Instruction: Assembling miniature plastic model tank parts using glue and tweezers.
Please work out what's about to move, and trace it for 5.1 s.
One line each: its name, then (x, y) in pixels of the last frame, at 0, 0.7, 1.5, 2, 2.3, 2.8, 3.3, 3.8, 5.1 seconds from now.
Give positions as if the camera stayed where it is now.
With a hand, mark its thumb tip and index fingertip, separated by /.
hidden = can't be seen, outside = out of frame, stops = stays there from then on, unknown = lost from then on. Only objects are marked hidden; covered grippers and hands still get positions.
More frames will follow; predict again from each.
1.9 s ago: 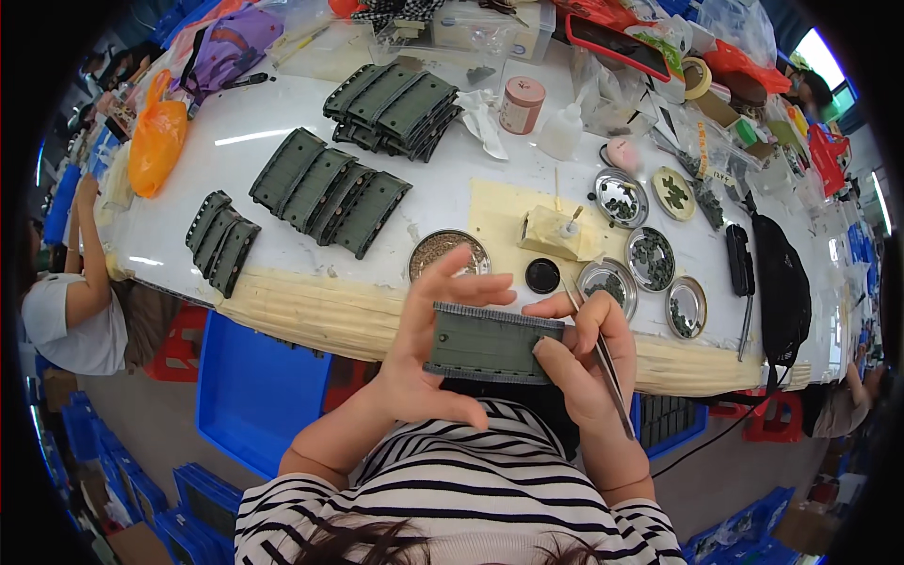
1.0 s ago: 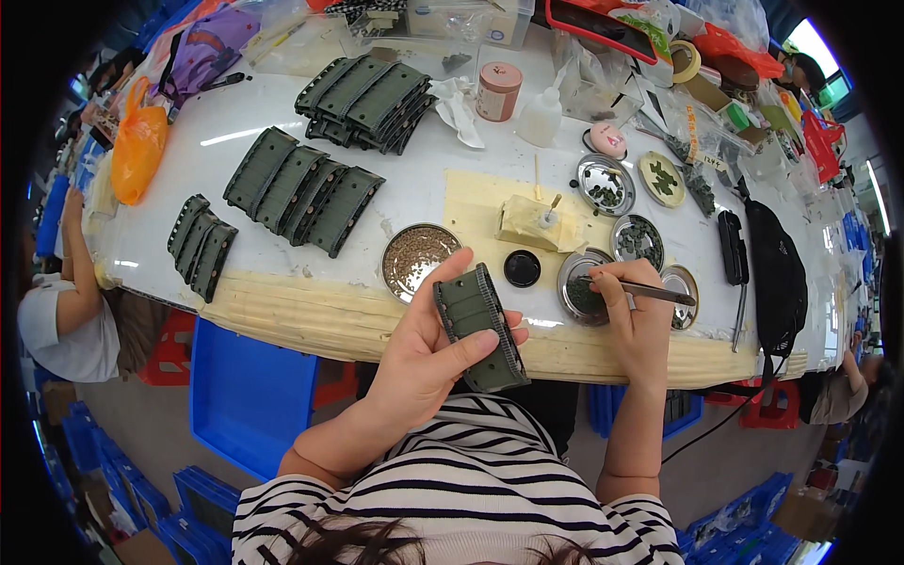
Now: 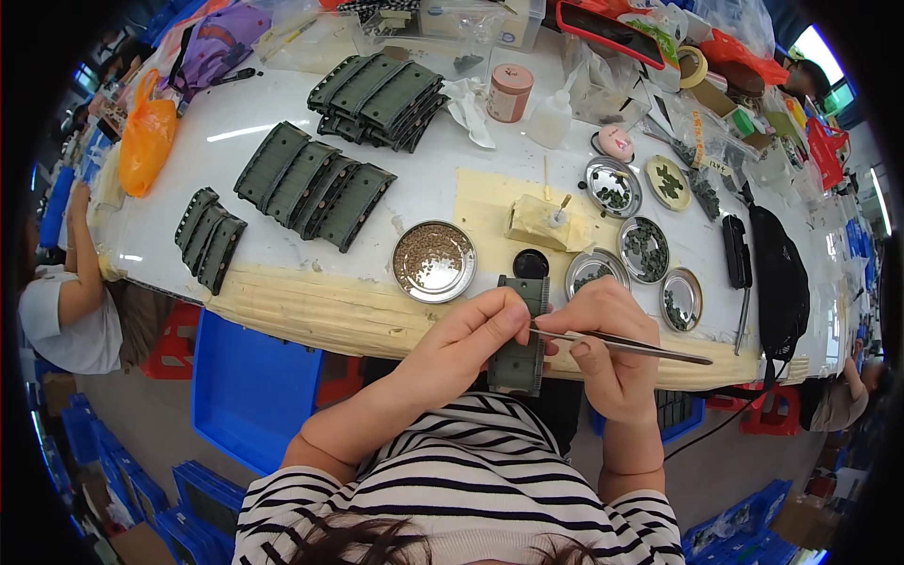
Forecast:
dark green model tank panel: (518, 336) (513, 322) (513, 324) (513, 324) (450, 296) (445, 298) (429, 286) (452, 286) (454, 290)
metal tweezers: (621, 345) (607, 362) (602, 364) (616, 348) (614, 296) (596, 291) (593, 292) (607, 350) (591, 356)
left hand: (516, 301)/(525, 335) (502, 302)/(528, 319) (499, 301)/(533, 311) (500, 307)/(517, 277) (458, 308)/(442, 238) (433, 296)/(452, 246) (416, 276)/(428, 235) (440, 276)/(449, 241) (443, 278)/(460, 249)
right hand: (556, 346)/(551, 322) (560, 351)/(549, 323) (553, 350)/(543, 320) (590, 327)/(558, 313) (578, 272)/(562, 273) (556, 270)/(549, 268) (553, 270)/(549, 268) (568, 335)/(541, 313) (535, 337)/(522, 316)

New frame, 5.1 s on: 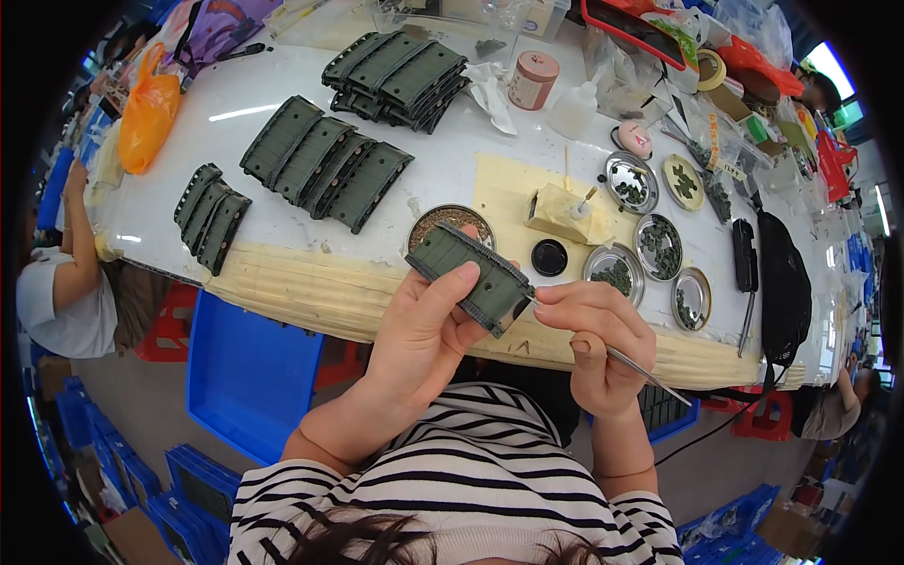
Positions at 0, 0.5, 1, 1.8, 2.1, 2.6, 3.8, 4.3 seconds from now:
dark green model tank panel: (472, 278) (474, 280) (481, 288) (491, 289) (498, 295) (497, 290) (496, 299) (496, 257)
metal tweezers: (613, 352) (615, 363) (605, 372) (602, 382) (606, 387) (601, 388) (595, 406) (641, 389)
left hand: (463, 265)/(478, 236) (473, 275)/(475, 231) (474, 277)/(490, 246) (486, 279)/(498, 250) (486, 280)/(507, 257) (490, 277)/(511, 246) (494, 290)/(513, 253) (440, 231)/(490, 203)
right hand: (558, 330)/(545, 308) (562, 342)/(551, 317) (552, 359)/(546, 328) (557, 384)/(552, 333) (563, 391)/(553, 340) (555, 410)/(551, 347) (546, 405)/(544, 364) (601, 419)/(592, 349)

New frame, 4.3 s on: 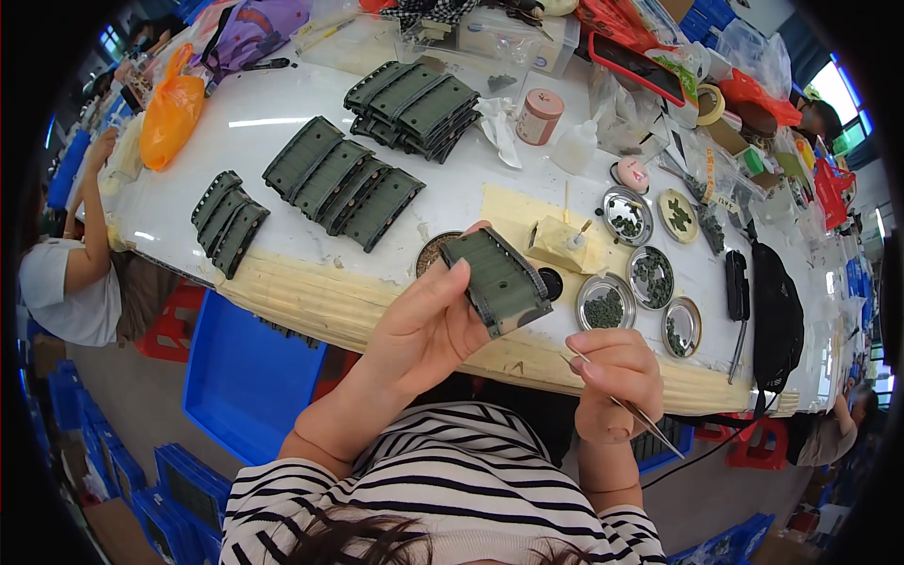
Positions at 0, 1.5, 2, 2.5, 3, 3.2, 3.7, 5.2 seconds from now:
dark green model tank panel: (496, 281) (481, 297) (482, 300) (487, 278) (488, 270) (495, 282) stops
metal tweezers: (623, 403) (588, 406) (583, 408) (587, 419) (581, 421) (579, 406) (573, 404) (585, 417)
left hand: (447, 255)/(493, 232) (441, 275)/(464, 254) (444, 282)/(466, 256) (424, 255)/(487, 258) (427, 246)/(494, 256) (429, 256)/(487, 261) (423, 263)/(492, 258) (426, 262)/(483, 257)
right hand: (586, 430)/(579, 366) (529, 380)/(549, 343) (526, 374)/(541, 343) (528, 399)/(552, 363) (520, 403)/(546, 367) (515, 392)/(548, 340) (516, 370)/(536, 329) (520, 401)/(548, 347)

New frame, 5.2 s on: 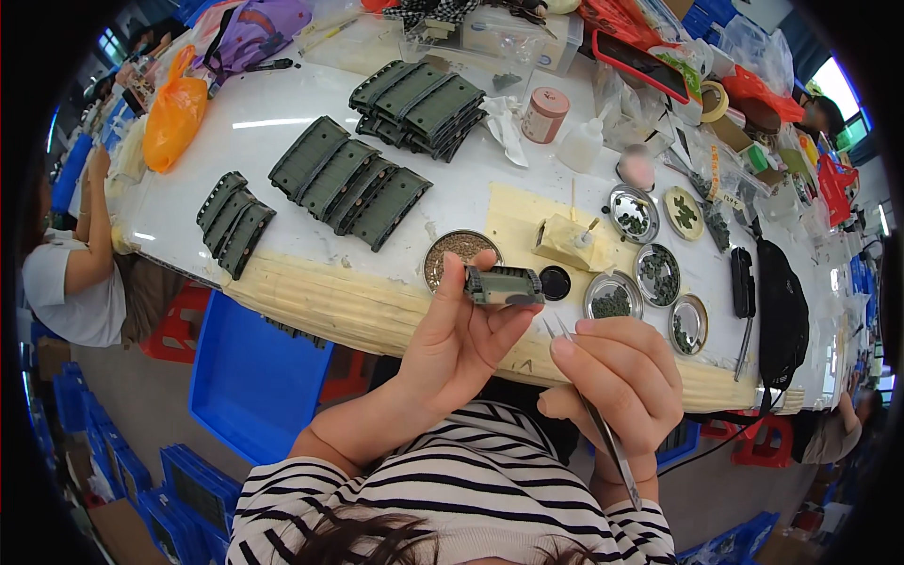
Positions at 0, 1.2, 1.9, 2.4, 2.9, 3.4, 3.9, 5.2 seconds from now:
dark green model tank panel: (503, 287) (492, 292) (491, 291) (491, 297) (494, 300) (500, 303) (498, 301) (394, 252)
metal tweezers: (596, 414) (579, 404) (596, 417) (595, 419) (600, 411) (600, 412) (599, 412) (542, 290)
left hand: (435, 260)/(493, 255) (436, 272)/(477, 248) (459, 304)/(471, 200) (458, 313)/(477, 202) (461, 309)/(487, 210) (462, 311)/(490, 210) (461, 311)/(488, 210) (404, 255)/(399, 210)
right hand: (531, 399)/(559, 344) (533, 373)/(542, 338) (536, 426)/(552, 364) (543, 427)/(550, 368) (557, 422)/(551, 372) (557, 423)/(557, 373) (556, 428)/(555, 373) (498, 287)/(501, 278)

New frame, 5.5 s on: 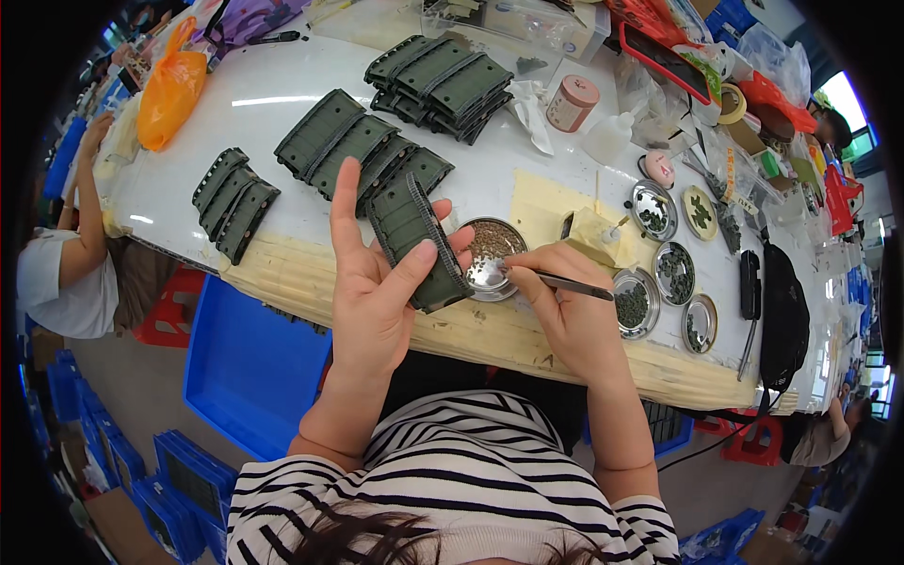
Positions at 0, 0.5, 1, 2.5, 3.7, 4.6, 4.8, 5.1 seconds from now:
dark green model tank panel: (418, 243) (508, 296) (536, 323) (541, 327) (488, 271) (519, 282) stops
metal tweezers: (558, 281) (633, 319) (638, 353) hidden (636, 310) (645, 386) stops
left hand: (429, 242)/(417, 187) (516, 287)/(526, 307) (528, 278)/(534, 321) (533, 281)/(539, 326) (490, 275)/(490, 214) (497, 266)/(493, 227) stops
right hand: (515, 277)/(518, 266) (583, 297)/(562, 293) (583, 347)/(575, 314) unknown

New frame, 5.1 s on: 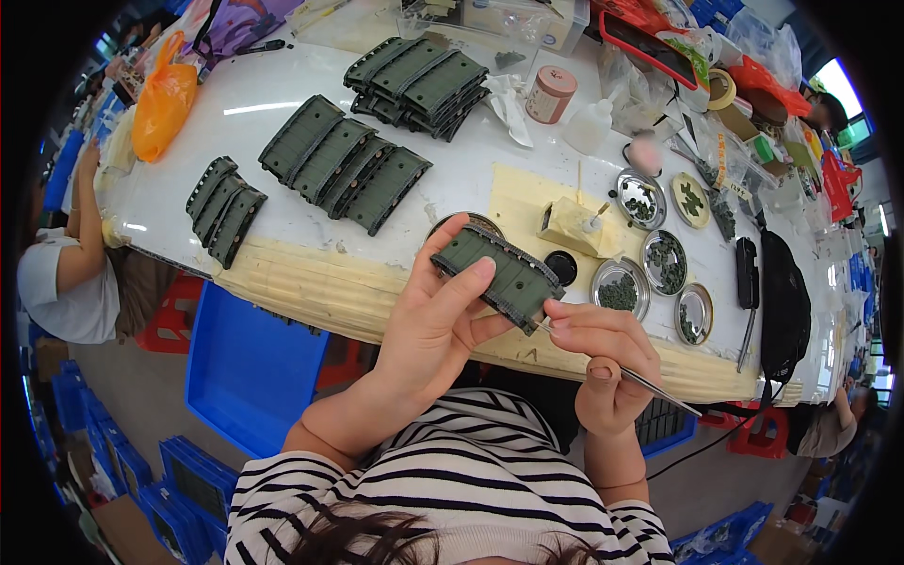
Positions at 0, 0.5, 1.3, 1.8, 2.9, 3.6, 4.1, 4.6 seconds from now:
dark green model tank panel: (499, 277) (499, 277) (543, 290) (520, 247) (530, 275) (525, 276) (523, 279) (528, 273)
metal tweezers: (623, 371) (608, 379) (585, 435) (624, 427) (603, 400) stops
left hand: (477, 261)/(472, 220) (478, 259)/(478, 221) (507, 242)/(542, 227) (459, 213)/(520, 237) (473, 226)/(529, 241) (458, 224)/(499, 243) (458, 233)/(502, 242) (458, 226)/(512, 242)
right hand: (581, 361)/(560, 331) (562, 358)/(552, 334) (549, 471)/(556, 391) (611, 461)/(596, 378) (545, 374)/(567, 334) (546, 366)/(567, 327) (547, 367)/(566, 331) (552, 385)/(580, 332)

